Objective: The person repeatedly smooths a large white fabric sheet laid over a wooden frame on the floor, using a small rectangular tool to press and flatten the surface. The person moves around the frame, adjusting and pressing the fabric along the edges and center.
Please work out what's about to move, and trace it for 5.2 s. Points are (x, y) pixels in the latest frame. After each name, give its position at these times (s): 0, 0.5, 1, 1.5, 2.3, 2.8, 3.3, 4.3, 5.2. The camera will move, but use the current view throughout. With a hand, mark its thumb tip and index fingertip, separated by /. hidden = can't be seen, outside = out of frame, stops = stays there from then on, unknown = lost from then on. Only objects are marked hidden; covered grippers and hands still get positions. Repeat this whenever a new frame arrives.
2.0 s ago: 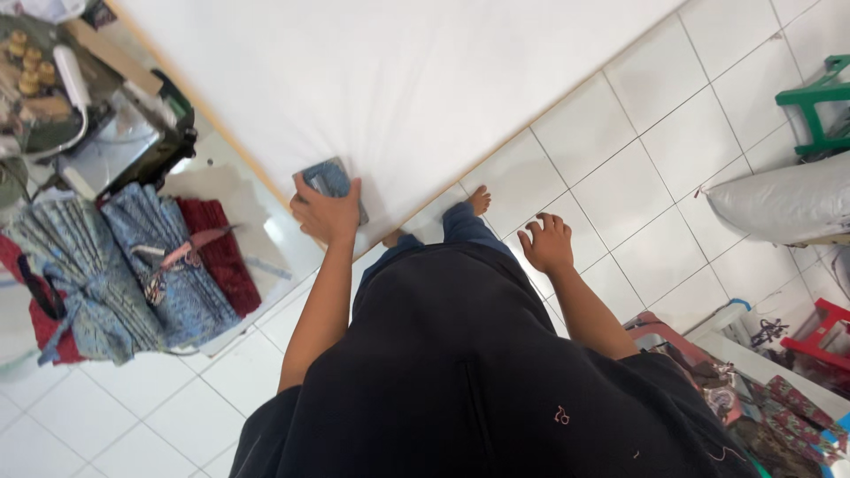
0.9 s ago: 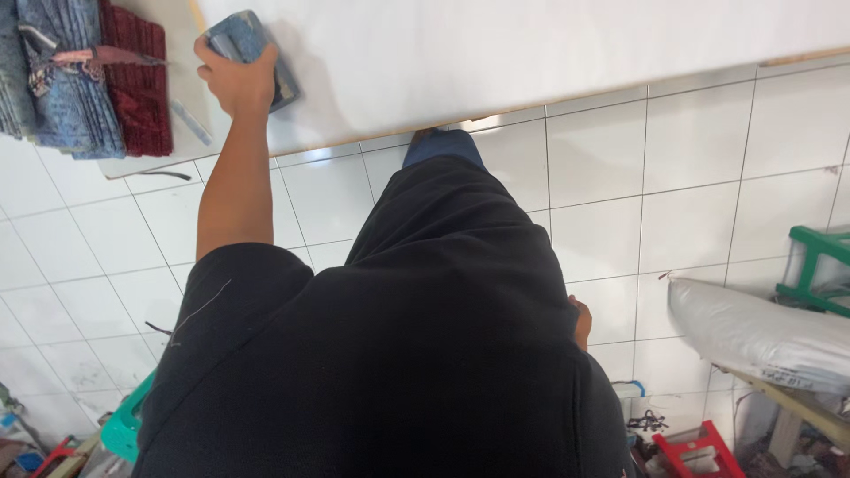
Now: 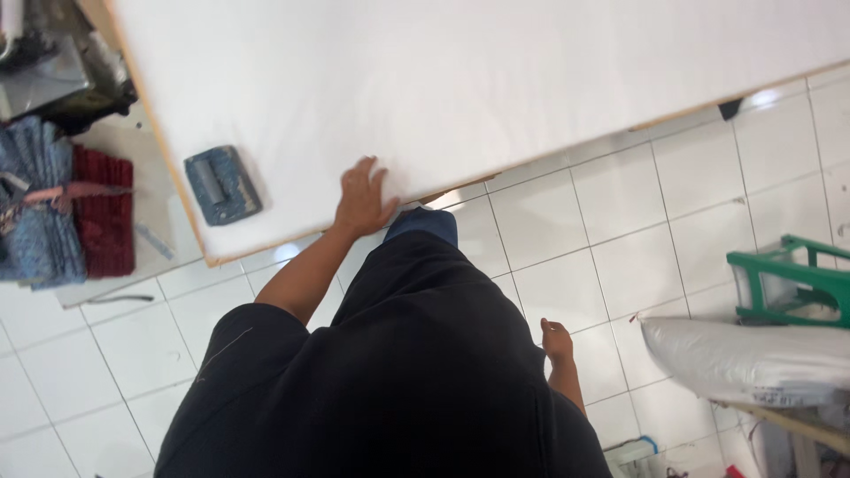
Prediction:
left hand: (394, 201)/(381, 175) (522, 138)/(526, 112) (695, 59)/(706, 46) (812, 32)/(809, 6) outside outside outside (798, 33)/(757, 53) (810, 24)/(747, 57)
right hand: (540, 312)/(546, 320) (563, 293)/(566, 296) (694, 272)/(683, 280) (808, 249)/(799, 257) outside outside outside outside outside

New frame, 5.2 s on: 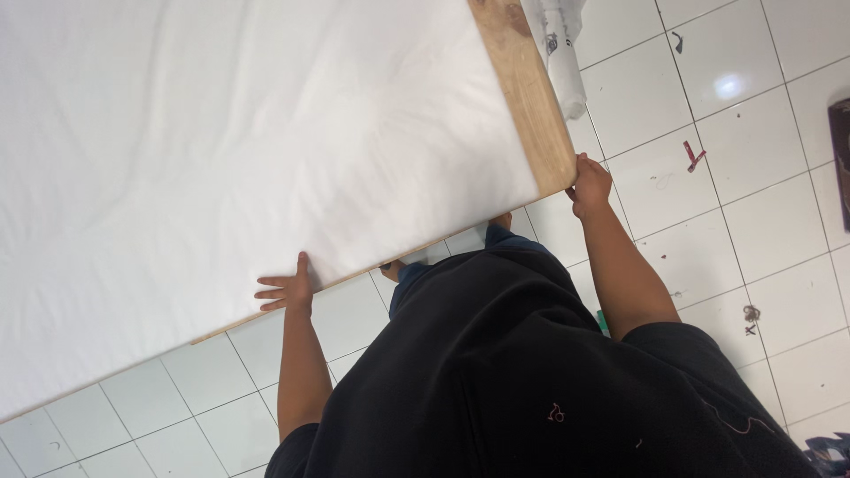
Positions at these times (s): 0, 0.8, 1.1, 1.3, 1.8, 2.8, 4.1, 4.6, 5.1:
right hand: (581, 155)/(573, 158) (575, 157)/(573, 162) (574, 159)/(572, 164) (572, 159)/(571, 164) (570, 161)/(571, 166) (574, 158)/(573, 164) (574, 163)/(573, 168) (573, 164)/(578, 176) (570, 162)/(577, 159)

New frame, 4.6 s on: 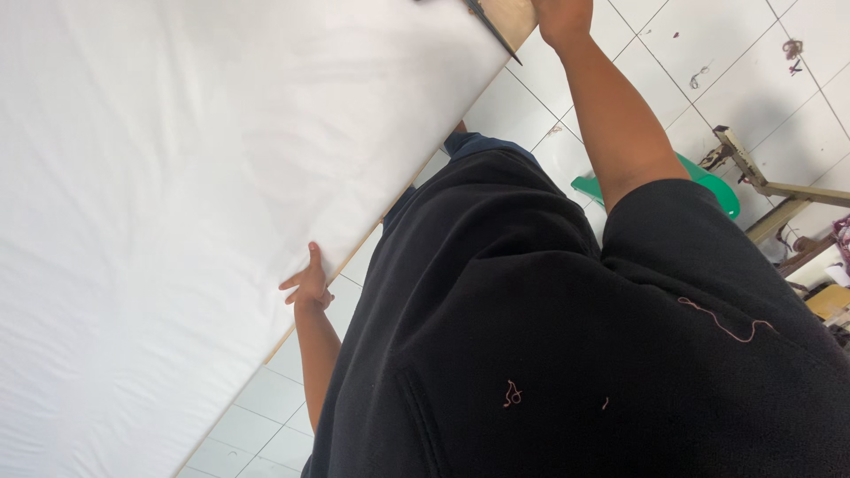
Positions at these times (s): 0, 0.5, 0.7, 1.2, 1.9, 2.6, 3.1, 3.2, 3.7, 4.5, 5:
large white fabric sheet: (199, 179) (199, 179) (199, 179) (197, 155) (208, 167) (83, 433) outside outside outside outside outside
left hand: (310, 240)/(282, 288) (314, 240)/(282, 285) (319, 212)/(273, 241) (391, 101)/(341, 83) (368, 194)/(333, 189) (425, 388)/(436, 378) (370, 421)/(377, 411) (355, 428)/(362, 417) outside outside outside

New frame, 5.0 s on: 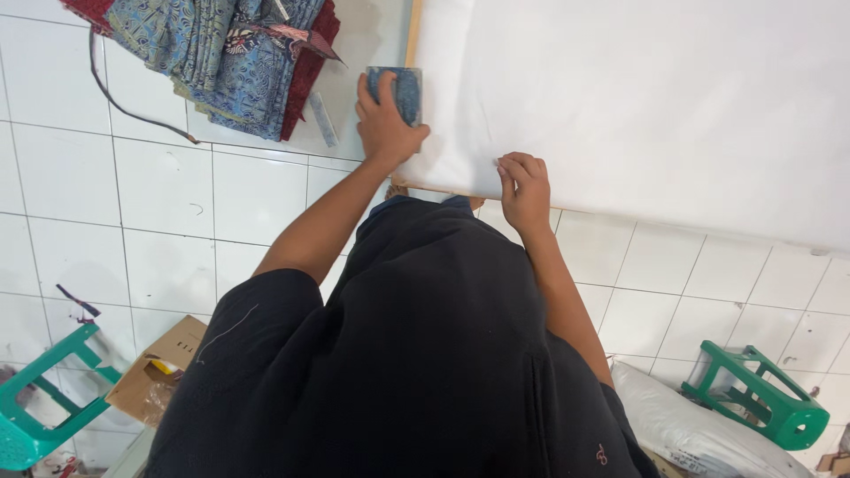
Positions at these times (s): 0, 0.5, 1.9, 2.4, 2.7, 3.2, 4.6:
blue rectangular metal weight: (394, 98) (343, 99) (357, 107) stops
large white fabric sheet: (631, 113) (611, 111) (655, 113) (670, 96) (652, 106) (630, 106) (572, 187)
left hand: (425, 130)/(392, 75) (375, 124)/(352, 68) (459, 124)/(459, 131) (426, 135)/(422, 143) (421, 129)/(419, 135) (422, 129)/(412, 146) (407, 152)/(401, 143)
right hand: (501, 168)/(498, 162) (464, 172)/(460, 164) (569, 166)/(552, 171) (599, 186)/(588, 184) (604, 185)/(594, 184) (598, 196)/(590, 195) (601, 196)/(596, 199)

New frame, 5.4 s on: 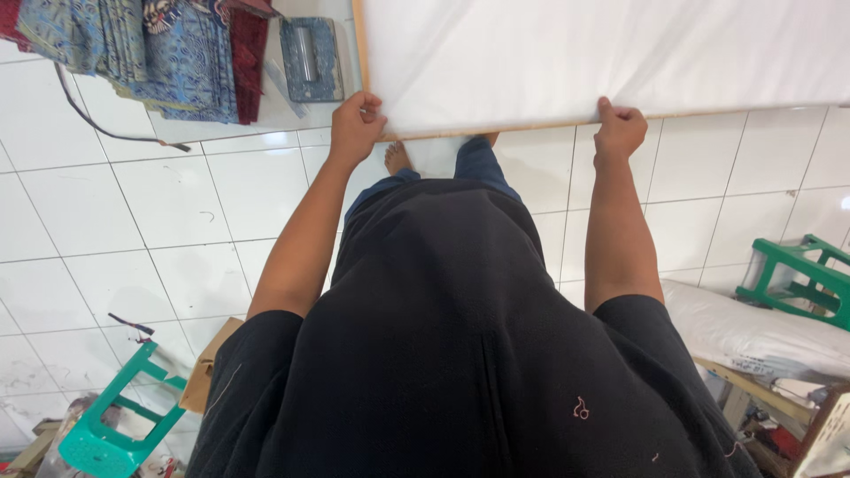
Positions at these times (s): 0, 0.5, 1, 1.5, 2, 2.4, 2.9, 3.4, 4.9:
blue rectangular metal weight: (311, 58) (311, 58) (311, 58) (315, 50) (366, 32) (420, 34) (435, 30) (498, 63) hidden
large white fabric sheet: (591, 60) (610, 26) outside outside (624, 9) outside outside outside outside
left hand: (384, 119)/(378, 105) (387, 118)/(382, 111) (345, 70)/(319, 65) (348, 70)/(278, 23) (400, 59)/outside (451, 59)/(391, 3) (462, 49)/outside (643, 112)/(656, 55) outside
right hand: (604, 99)/(608, 114) (617, 101)/(609, 121) (612, 106)/(606, 126) (609, 102)/(604, 121) (612, 102)/(606, 122) (608, 104)/(603, 122) (610, 101)/(603, 122) (628, 202)/(608, 218) outside

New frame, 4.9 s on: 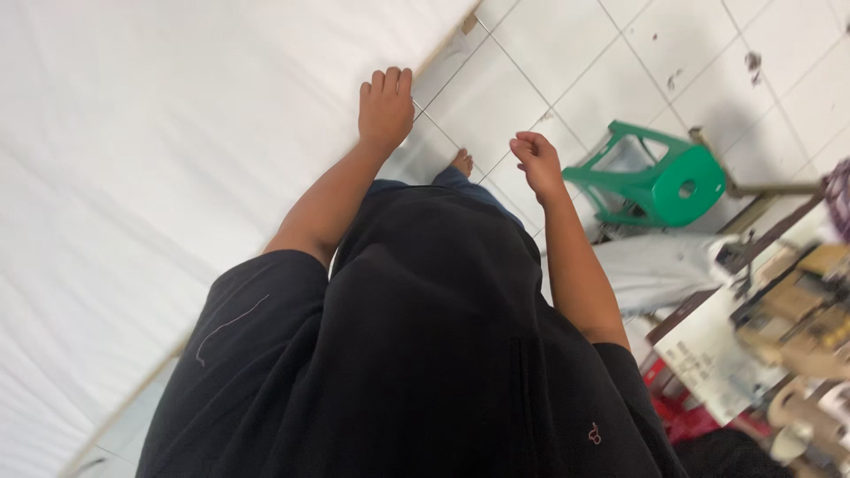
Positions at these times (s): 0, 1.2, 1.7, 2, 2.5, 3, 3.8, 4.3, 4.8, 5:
large white fabric sheet: (159, 146) (244, 71) (231, 63) (237, 86) outside outside (316, 1) (262, 65) (277, 68) (287, 67)
left hand: (402, 104)/(406, 80) (410, 67)/(437, 89) (433, 43)/(439, 43) (444, 39)/(449, 39) (454, 42)/(454, 44) (451, 35)/(451, 35) (446, 48)/(451, 53) (448, 58)/(452, 61) stops
right hand: (510, 148)/(514, 141) (429, 18)/(433, 28) outside/(435, 21) outside/(434, 7) (432, 16)/(432, 21) outside/(436, 1) (451, 14)/(453, 19) (444, 7)/(449, 16) stops

